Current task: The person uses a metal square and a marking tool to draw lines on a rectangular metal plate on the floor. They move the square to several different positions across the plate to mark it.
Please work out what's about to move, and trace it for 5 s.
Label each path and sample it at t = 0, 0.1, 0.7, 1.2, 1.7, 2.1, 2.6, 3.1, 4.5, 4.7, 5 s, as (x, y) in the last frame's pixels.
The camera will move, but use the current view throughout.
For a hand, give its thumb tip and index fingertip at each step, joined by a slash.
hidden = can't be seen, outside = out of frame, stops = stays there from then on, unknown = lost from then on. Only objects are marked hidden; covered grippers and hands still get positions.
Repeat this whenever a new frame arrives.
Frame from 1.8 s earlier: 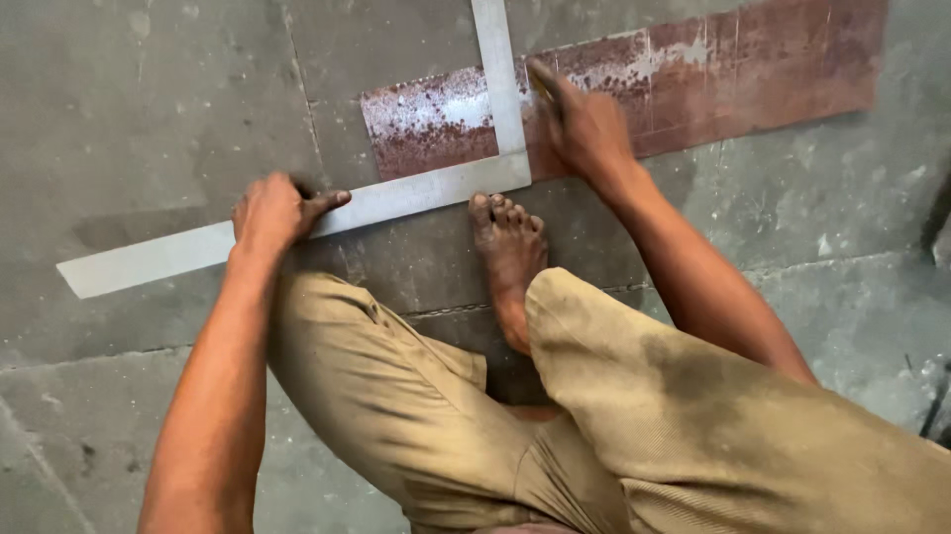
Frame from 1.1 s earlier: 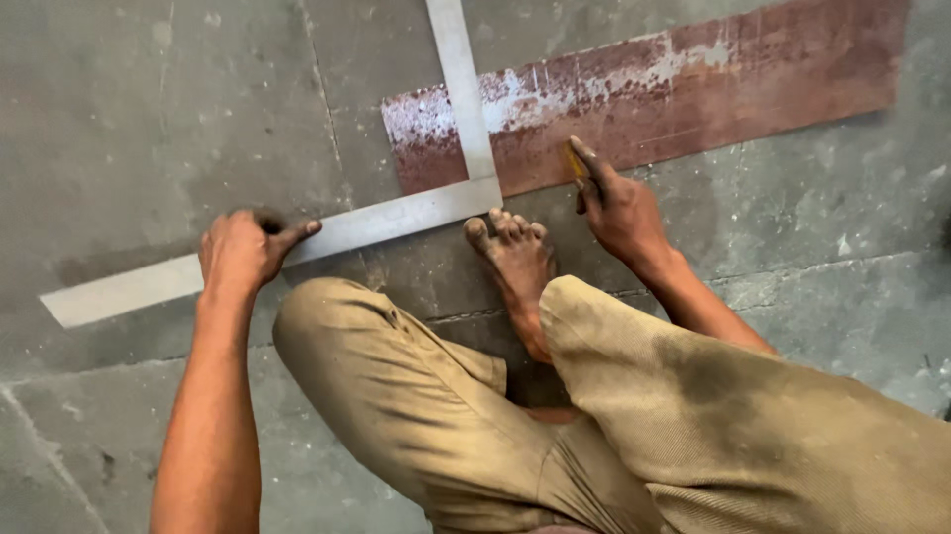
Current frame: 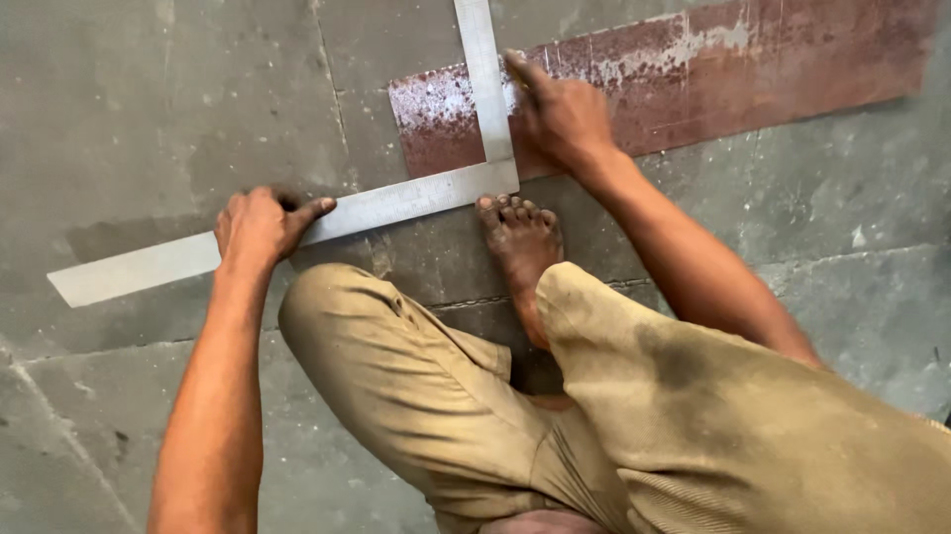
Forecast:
L-shaped steel square: (401, 202) (403, 200) (391, 208) (394, 206) (392, 202) (384, 204) (382, 208) (382, 214) (348, 224) stops
small yellow marking tool: (516, 74) (523, 119) (558, 135) (501, 81) (502, 83) (545, 162) (541, 127) (497, 134) (473, 207) (480, 182) (456, 91)
left hand: (331, 204)/(294, 211) (331, 202)/(292, 209) (316, 212)/(281, 218) (319, 210)/(280, 215) (320, 205)/(279, 215) (311, 207)/(275, 215) (309, 212)/(267, 221) (309, 215)/(259, 227) (275, 231)/(232, 247) stops
right hand: (524, 102)/(514, 69) (521, 129)/(510, 94) (567, 155)/(566, 127) (519, 101)/(505, 58) (516, 111)/(501, 75) (557, 186)/(541, 150) (555, 149)/(551, 120) (504, 154)/(495, 111) (481, 226)/(479, 217) (484, 179)/(483, 172) (472, 118)/(464, 79)

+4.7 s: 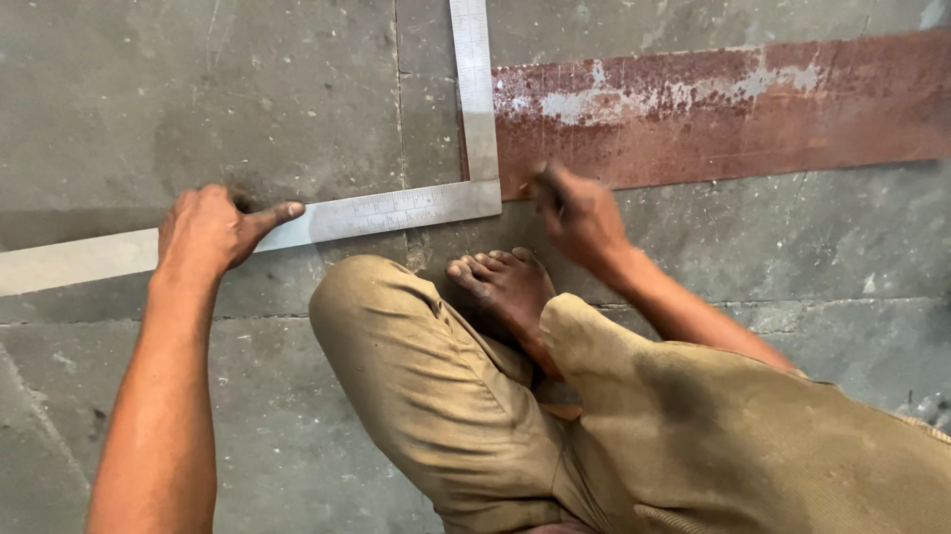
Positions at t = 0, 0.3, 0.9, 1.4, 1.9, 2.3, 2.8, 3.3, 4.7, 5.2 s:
L-shaped steel square: (374, 214) (374, 211) (371, 207) (372, 206) (360, 212) (369, 209) (370, 210) (370, 208) (358, 183) (360, 173)
small yellow marking tool: (528, 188) (509, 91) (504, 137) (510, 144) (542, 156) (551, 145) (505, 94) (511, 95) (565, 139) (551, 114)
left hand: (302, 211)/(248, 217) (301, 208)/(248, 217) (303, 204)/(245, 210) (304, 203)/(247, 212) (286, 209)/(234, 211) (295, 203)/(244, 200) (297, 203)/(249, 205) (297, 201)/(248, 204) (282, 176)/(236, 174) (283, 153)/(235, 152)
right hand: (532, 186)/(532, 178) (521, 120)/(519, 79) (517, 161)/(502, 115) (520, 172)/(510, 129) (555, 177)/(551, 143) (559, 166)/(561, 133) (514, 117)/(506, 69) (524, 134)/(514, 87) (581, 143)/(581, 124) (558, 131)/(558, 102)

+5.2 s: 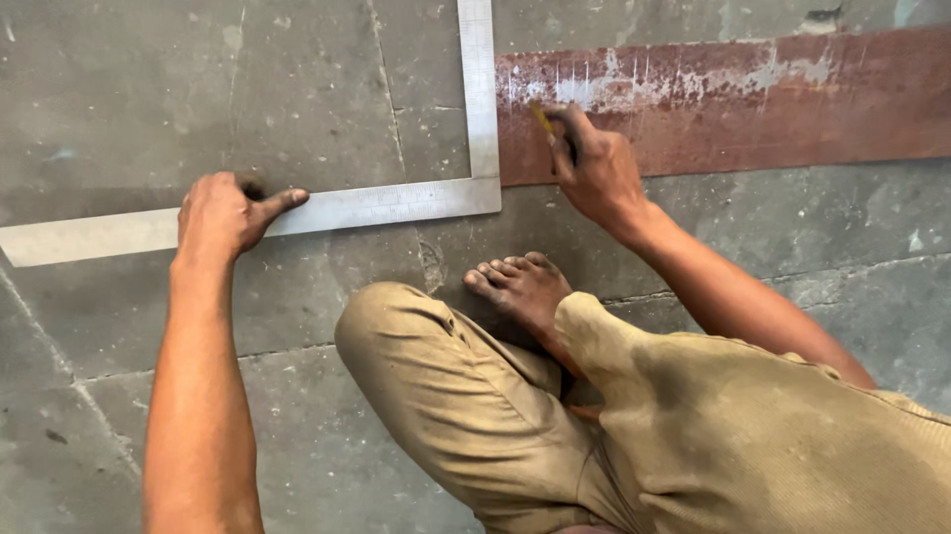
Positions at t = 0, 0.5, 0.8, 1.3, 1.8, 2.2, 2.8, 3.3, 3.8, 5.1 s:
L-shaped steel square: (376, 205) (378, 204) (379, 204) (381, 200) (337, 223) (309, 177) (487, 31) (502, 37) stops
rusty rectangular metal plate: (731, 105) (731, 105) (731, 105) (731, 105) (708, 107) (619, 124) (601, 112) stops
small yellow marking tool: (544, 122) (509, 61) (519, 171) (534, 183) (897, 61) (768, 239) (793, 118) outside (669, 4) (606, 9)
left hand: (304, 197)/(264, 202) (308, 195)/(260, 191) (307, 195)/(261, 193) (301, 195)/(259, 195) (263, 274)/(246, 290) (259, 276)/(256, 297) (426, 112)/(370, 86) (430, 113)/(382, 89) stops
right hand: (553, 137)/(549, 109) (518, 81)/(505, 50) (530, 182)/(511, 153) (564, 207)/(542, 171) (893, 49)/(911, 12) (765, 234)/(778, 220) (800, 137)/(789, 89) outside (653, 14)/outside (615, 3)/(615, 2)

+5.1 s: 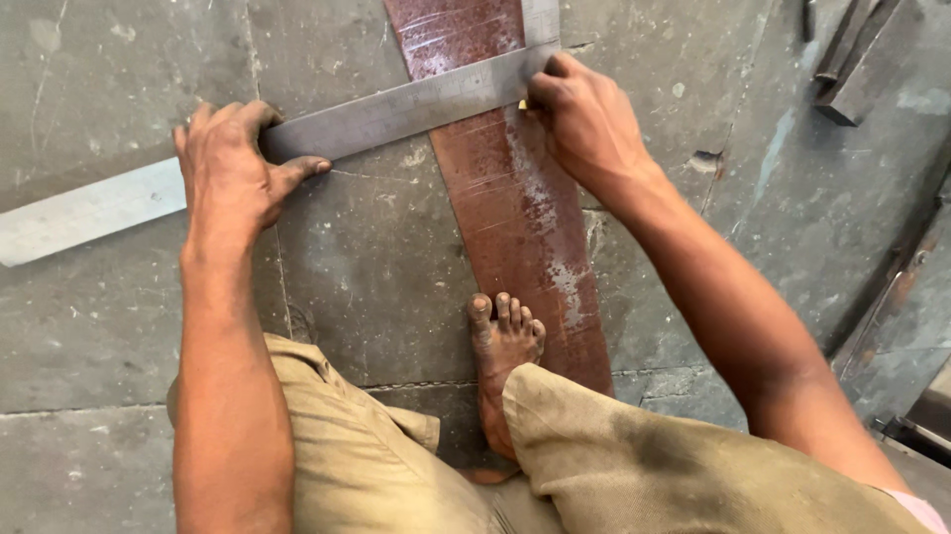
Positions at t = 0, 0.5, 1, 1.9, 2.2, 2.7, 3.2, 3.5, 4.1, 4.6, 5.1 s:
L-shaped steel square: (421, 107) (394, 114) (379, 125) (357, 131) (336, 147) (341, 145) (339, 145) (337, 143) (362, 70) (397, 37) (394, 41)
small yellow marking tool: (528, 105) (566, 137) (562, 133) (497, 176) (527, 156) (467, 150) (448, 143) (447, 142) (539, 104) (589, 54) (524, 51)
left hand: (327, 169)/(277, 129) (310, 182)/(255, 131) (289, 191)/(232, 153) (275, 196)/(225, 152) (248, 217)/(198, 171) (253, 213)/(199, 167) (249, 209)/(199, 166) (249, 210)/(197, 166) (273, 143)/(209, 96) (295, 104)/(238, 52) (295, 106)/(240, 56)
right hand: (537, 102)/(536, 101) (556, 147)/(560, 136) (547, 137)/(555, 122) (500, 172)/(505, 169) (513, 159)/(517, 145) (459, 157)/(465, 140) (458, 141)/(461, 137) (461, 142)/(461, 136) (522, 97)/(523, 90) (571, 53)/(580, 35) (517, 60)/(523, 42)

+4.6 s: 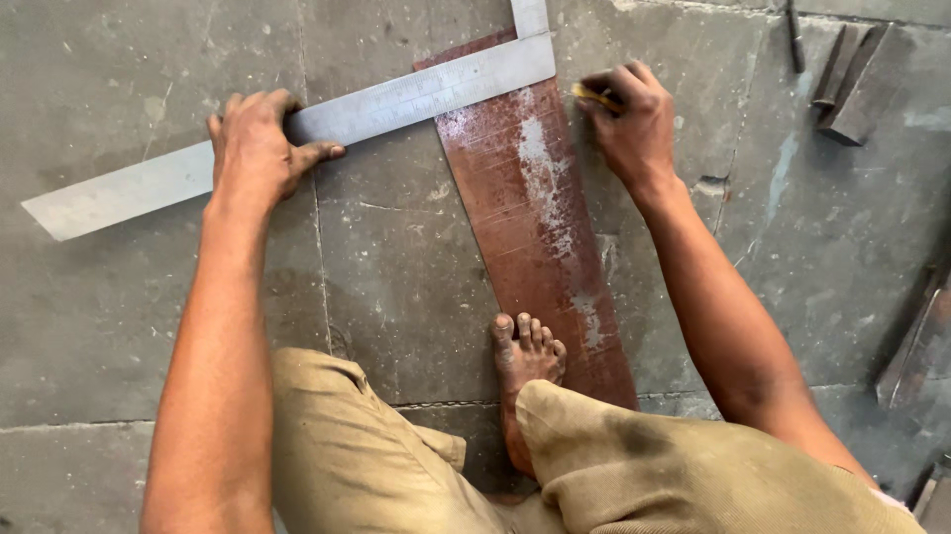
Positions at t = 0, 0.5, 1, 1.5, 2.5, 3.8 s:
L-shaped steel square: (426, 93) (424, 97) (427, 93) (362, 128) (391, 120) (393, 117)
small yellow marking tool: (594, 96) (536, 98) (528, 136) (524, 121) (559, 104) (487, 112)
left hand: (341, 153)/(297, 114) (341, 155)/(298, 117) (343, 153)/(297, 108) (280, 191)/(232, 148) (312, 182)/(267, 143) (315, 180)/(269, 141)
right hand: (578, 97)/(585, 81) (530, 106)/(535, 91) (535, 128)/(532, 123) (516, 126)/(520, 110) (548, 99)/(551, 92) (497, 112)/(502, 116)

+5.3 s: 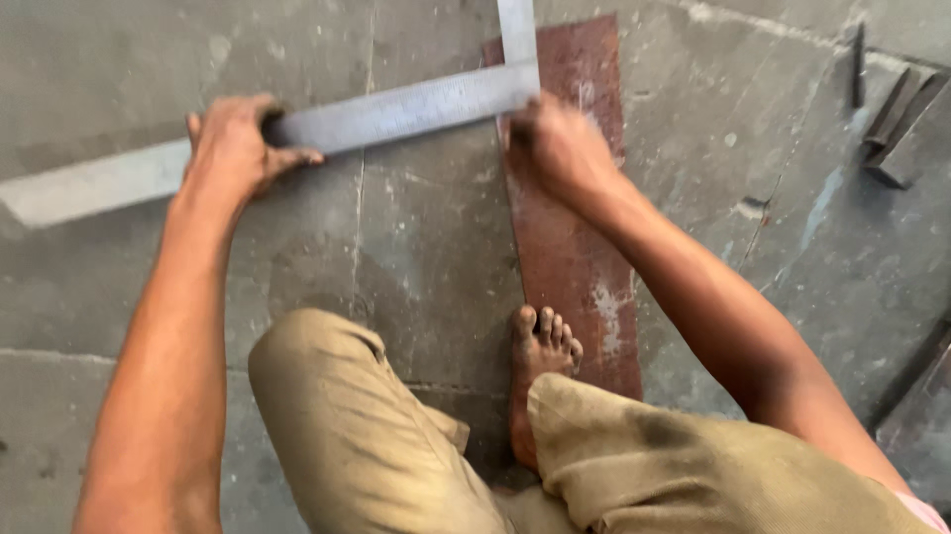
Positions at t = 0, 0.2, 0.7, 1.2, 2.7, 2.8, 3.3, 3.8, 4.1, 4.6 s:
L-shaped steel square: (409, 110) (419, 148) (464, 240) (474, 238) (472, 234) (461, 239) (438, 245) stops
small yellow marking tool: (513, 133) (548, 186) (643, 193) (614, 106) (590, 193) (621, 174) (608, 159) (536, 68) (559, 232) (547, 150)
left hand: (321, 164)/(282, 116) (332, 182)/(296, 160) (383, 238)/(349, 244) (388, 244)/(355, 254) (387, 238)/(352, 243) (376, 242)/(343, 250) (350, 248)/(318, 261) (352, 245)/(318, 256) stops
right hand: (516, 135)/(516, 139) (546, 187)/(546, 180) (651, 204)/(648, 184) (620, 128)/(623, 111) (611, 223)/(599, 184) (627, 200)/(619, 160) (612, 181)/(619, 159) (552, 88)/(537, 43) (564, 232)/(550, 198) (551, 158)/(537, 124)

